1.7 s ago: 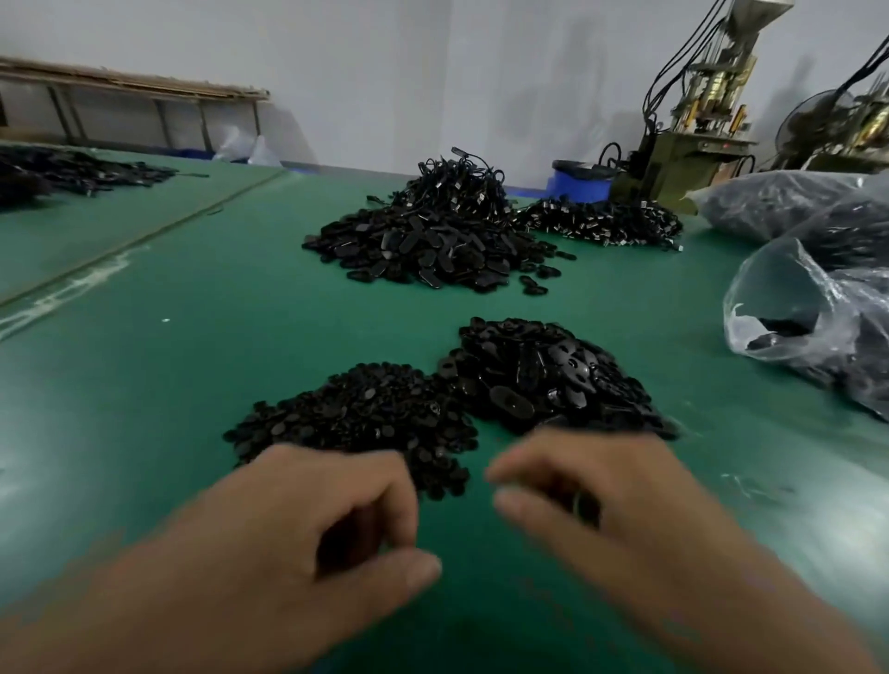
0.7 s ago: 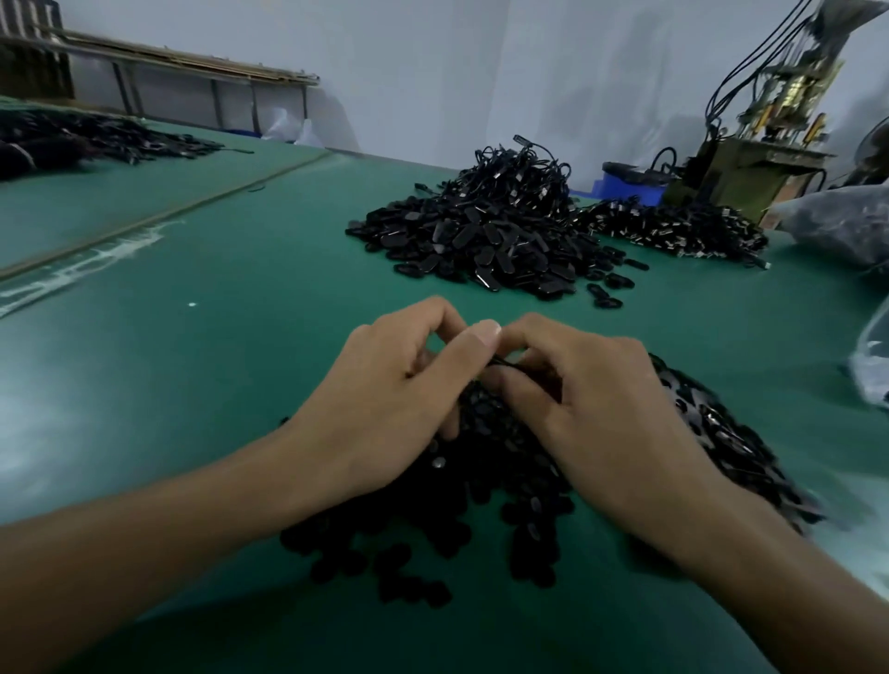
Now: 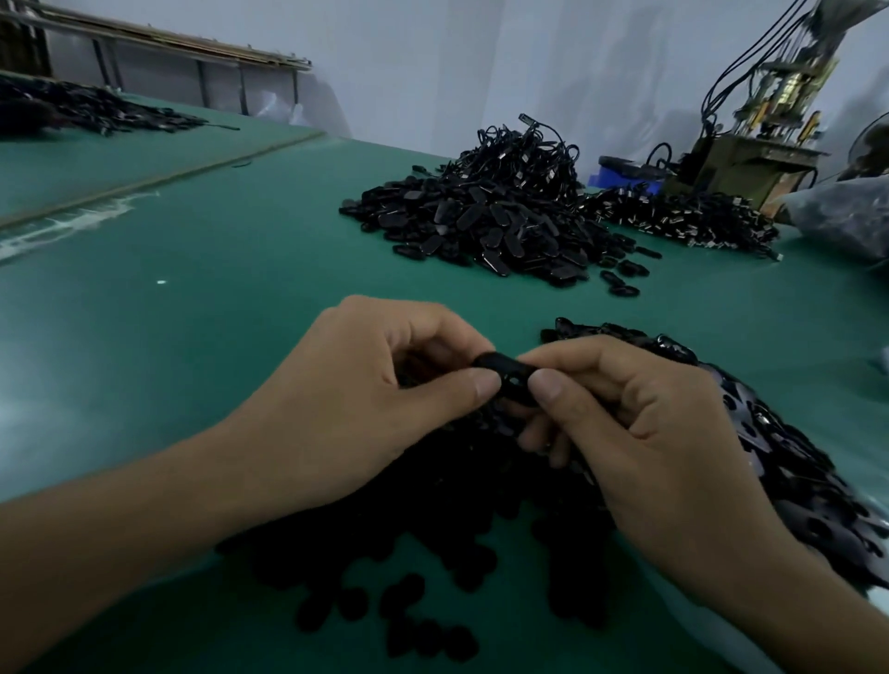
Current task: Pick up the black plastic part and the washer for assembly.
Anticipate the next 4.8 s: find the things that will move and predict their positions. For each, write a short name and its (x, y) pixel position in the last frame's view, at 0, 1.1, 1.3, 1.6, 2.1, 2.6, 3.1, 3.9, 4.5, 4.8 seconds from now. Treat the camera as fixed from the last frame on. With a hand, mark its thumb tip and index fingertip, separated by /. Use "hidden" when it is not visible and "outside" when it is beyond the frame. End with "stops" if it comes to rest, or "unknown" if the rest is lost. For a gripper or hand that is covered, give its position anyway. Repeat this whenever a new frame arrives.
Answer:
black oval plastic part: (506, 377) (457, 348) (460, 349) (462, 351) (476, 357) (485, 362) (492, 367) (481, 370) stops
small black round washer: hidden hidden hidden (524, 399) (523, 370) (523, 361) (510, 366) hidden hidden hidden
left hand: (494, 381)/(509, 368) (447, 340)/(454, 327) (451, 351)/(460, 329) (453, 353)/(459, 332) (469, 373)/(479, 342) (481, 374)/(493, 346) (505, 389)/(518, 337) (484, 385)/(524, 340) (487, 374)/(500, 329) (488, 380)/(504, 337)
right hand: (536, 381)/(508, 379) (510, 428)/(511, 439) (514, 416)/(515, 427) (523, 398)/(523, 414) (516, 385)/(515, 368) (521, 372)/(517, 367) (507, 379)/(512, 373) (485, 389)/(504, 375) (486, 391)/(491, 365) (489, 385)/(501, 372)

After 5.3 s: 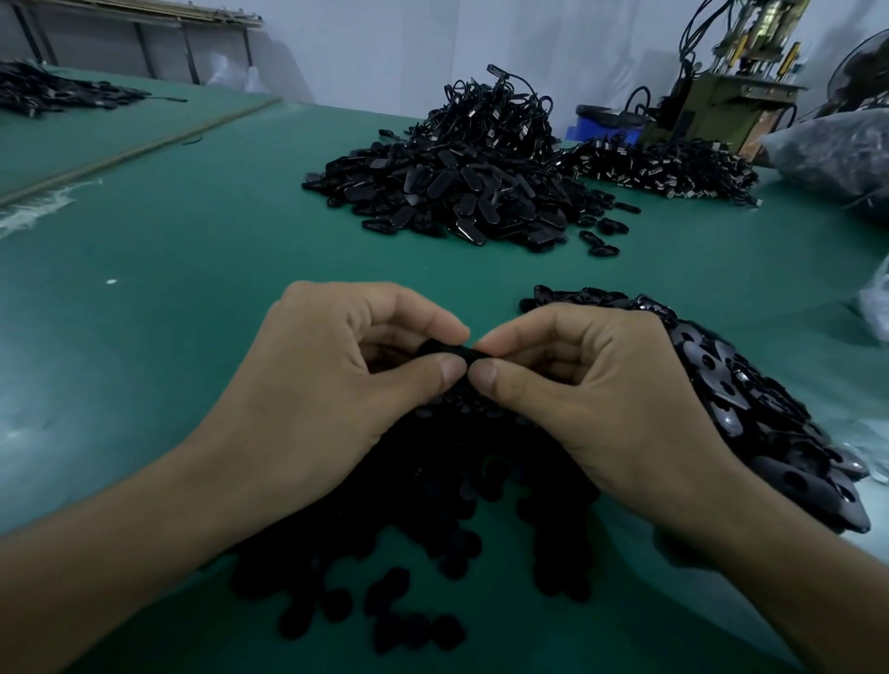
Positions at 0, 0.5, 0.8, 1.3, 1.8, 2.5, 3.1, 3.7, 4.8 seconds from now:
black oval plastic part: (451, 353) (451, 346) (452, 341) (450, 354) (453, 350) (454, 353) (383, 297) (300, 276) (300, 276)
pile of small black washers: (431, 479) (431, 479) (431, 479) (431, 479) (431, 479) (431, 479) (431, 479) (396, 438) (399, 386)
left hand: (462, 369)/(475, 326) (467, 363)/(475, 319) (469, 357)/(473, 333) (458, 371)/(463, 357) (459, 370)/(466, 353) (455, 367)/(464, 340) (379, 294)/(379, 284) (478, 368)/(441, 346) (475, 448)/(411, 274)
right hand: (466, 377)/(477, 366) (463, 367)/(473, 358) (463, 359)/(471, 350) (461, 367)/(474, 367) (465, 366)/(459, 361) (471, 367)/(469, 362) (505, 349)/(490, 314) (427, 472)/(435, 327) (422, 346)/(408, 302)

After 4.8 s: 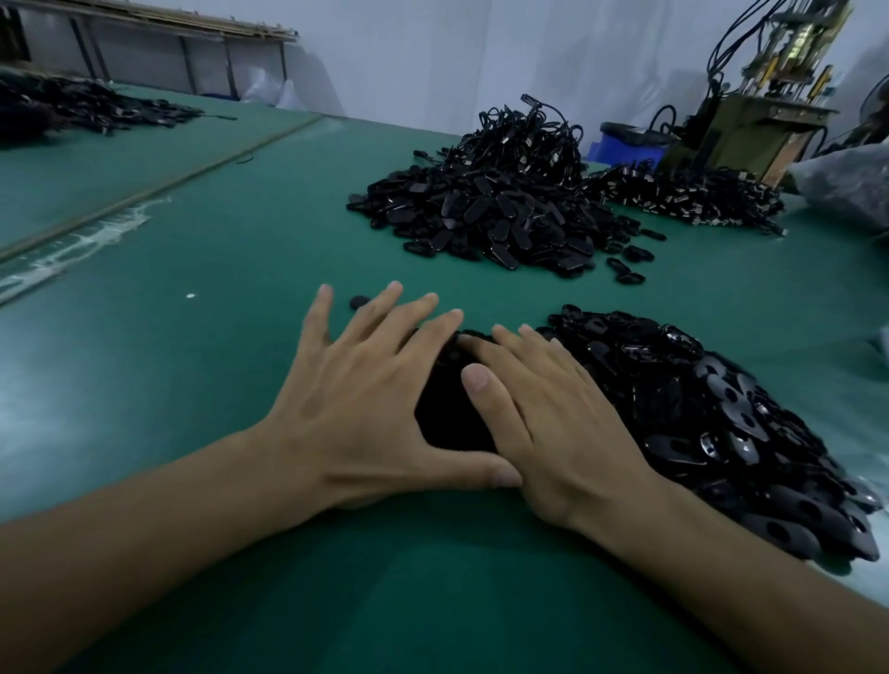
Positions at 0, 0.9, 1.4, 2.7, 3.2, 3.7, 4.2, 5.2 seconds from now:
black oval plastic part: hidden hidden (575, 308) (474, 310) (483, 315) (488, 292) (483, 293) (480, 336)
small black round washer: hidden hidden hidden hidden (523, 340) (532, 316) (529, 322) (505, 339)
pile of small black washers: (447, 403) (469, 404) (474, 411) stops
left hand: (525, 464)/(460, 303) (391, 263)/(404, 300) (498, 245)/(498, 293) (464, 307)/(470, 294) (474, 317)/(487, 296) (479, 301)/(490, 270) (475, 303)/(484, 249) (473, 340)/(476, 311)
right hand: (477, 371)/(455, 326) (615, 345)/(607, 343) (592, 286)/(585, 270) (499, 368)/(497, 374) (531, 327)/(521, 331) (535, 322)/(527, 315) (538, 339)/(521, 318) (510, 348)/(504, 331)

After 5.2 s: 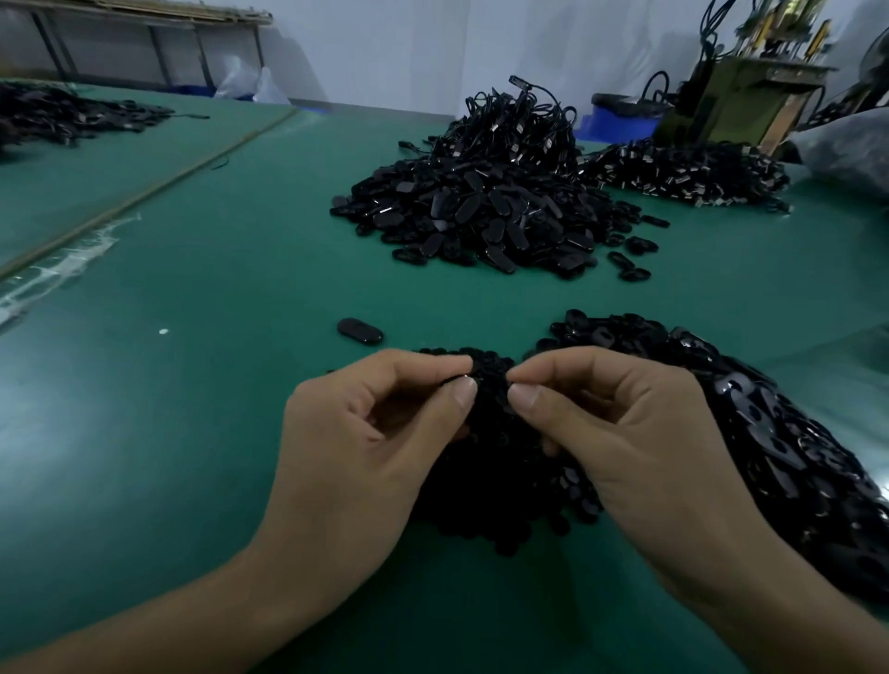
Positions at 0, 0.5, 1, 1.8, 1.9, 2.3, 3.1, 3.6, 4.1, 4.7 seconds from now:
black oval plastic part: (479, 382) (456, 387) (466, 407) (467, 399) (466, 399) (474, 392) (473, 405) (480, 384) (407, 300) (357, 318)
small black round washer: (508, 385) (483, 390) (484, 398) hidden hidden hidden hidden hidden hidden hidden
left hand: (472, 388)/(474, 354) (470, 379)/(458, 369) (474, 402)/(473, 376) (484, 422)/(492, 378) (486, 421)/(491, 379) (482, 415)/(484, 374) (489, 421)/(495, 376) (492, 402)/(490, 359) (398, 291)/(393, 284) (358, 303)/(361, 288)
right hand: (513, 395)/(506, 375) (484, 404)/(483, 394) (486, 410)/(477, 407) (492, 424)/(471, 401) (493, 427)/(470, 400) (490, 419)/(486, 379) (493, 412)/(494, 400) (508, 388)/(489, 379) (602, 352)/(580, 341) (608, 348)/(592, 354)

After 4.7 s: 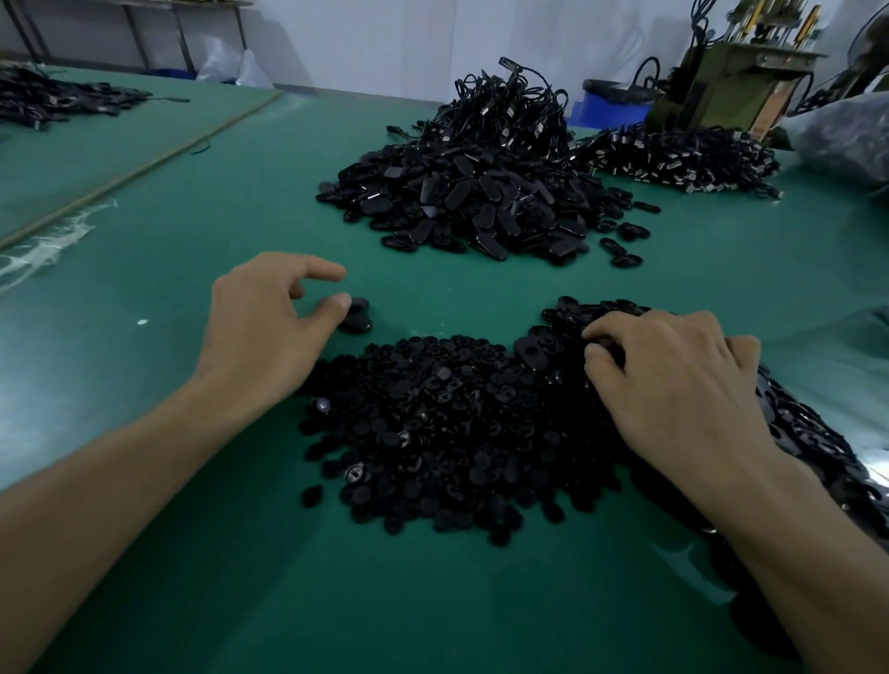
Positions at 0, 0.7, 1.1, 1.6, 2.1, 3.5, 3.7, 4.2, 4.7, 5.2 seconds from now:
black oval plastic part: hidden hidden (586, 292) (483, 334) (469, 348) (469, 335) (479, 339) (481, 359) (476, 370) (472, 379)
small black round washer: hidden hidden hidden hidden hidden (523, 338) (513, 346) (502, 350) hidden hidden
left hand: (345, 291)/(348, 275) (460, 353)/(467, 350) (470, 344)/(470, 344) (472, 340)/(472, 310) (471, 345)/(466, 306) (465, 354)/(475, 319) (474, 356)/(487, 319) (487, 370)/(508, 327) (479, 375)/(513, 338) (483, 382)/(515, 349)
right hand: (601, 334)/(584, 341) (594, 334)/(594, 326) (624, 285)/(606, 287) (519, 358)/(513, 323) (500, 361)/(503, 343) (522, 347)/(520, 326) (513, 352)/(514, 344) (506, 360)/(496, 351) (493, 375)/(501, 372) (499, 382)/(494, 380)

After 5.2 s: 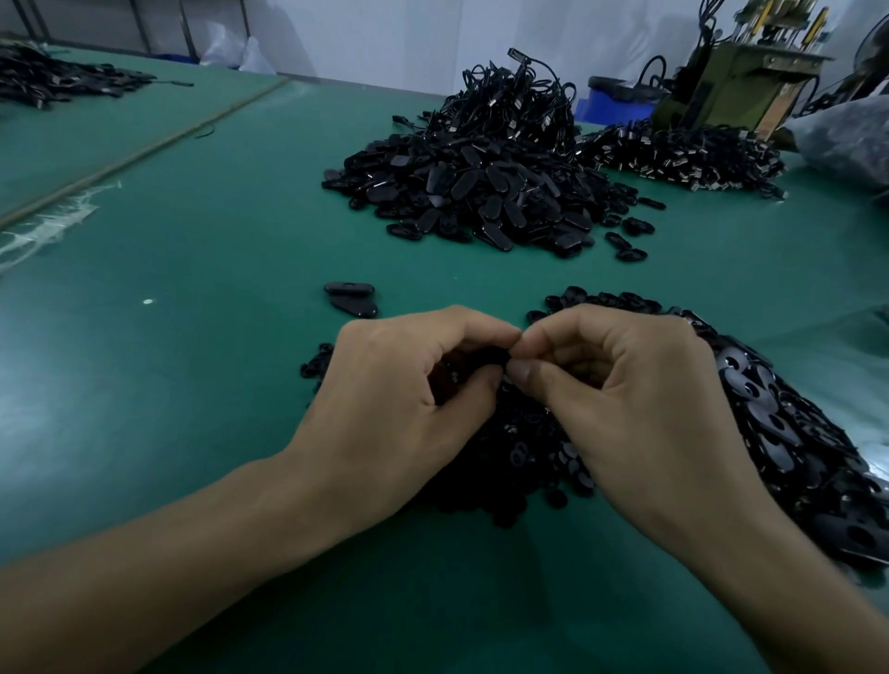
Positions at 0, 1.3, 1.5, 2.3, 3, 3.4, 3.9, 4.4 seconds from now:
black oval plastic part: (483, 359) (495, 359) (491, 361) (348, 272) (346, 285) (345, 295) (345, 295) hidden
black oval plastic part: hidden hidden hidden hidden (577, 301) (511, 348) (519, 336) (512, 330)
left hand: (491, 366)/(524, 333) (507, 375)/(499, 345) (490, 375)/(490, 355) (349, 277)/(347, 261) (420, 269)/(410, 295) (515, 313)/(519, 349) (499, 336)/(503, 329) (489, 338)/(504, 314)
right hand: (506, 366)/(503, 363) (508, 378)/(515, 368) (505, 375)/(508, 368) (595, 351)/(600, 339) (592, 295)/(581, 297) (516, 329)/(522, 322) (523, 355)/(524, 313) (544, 334)/(531, 320)

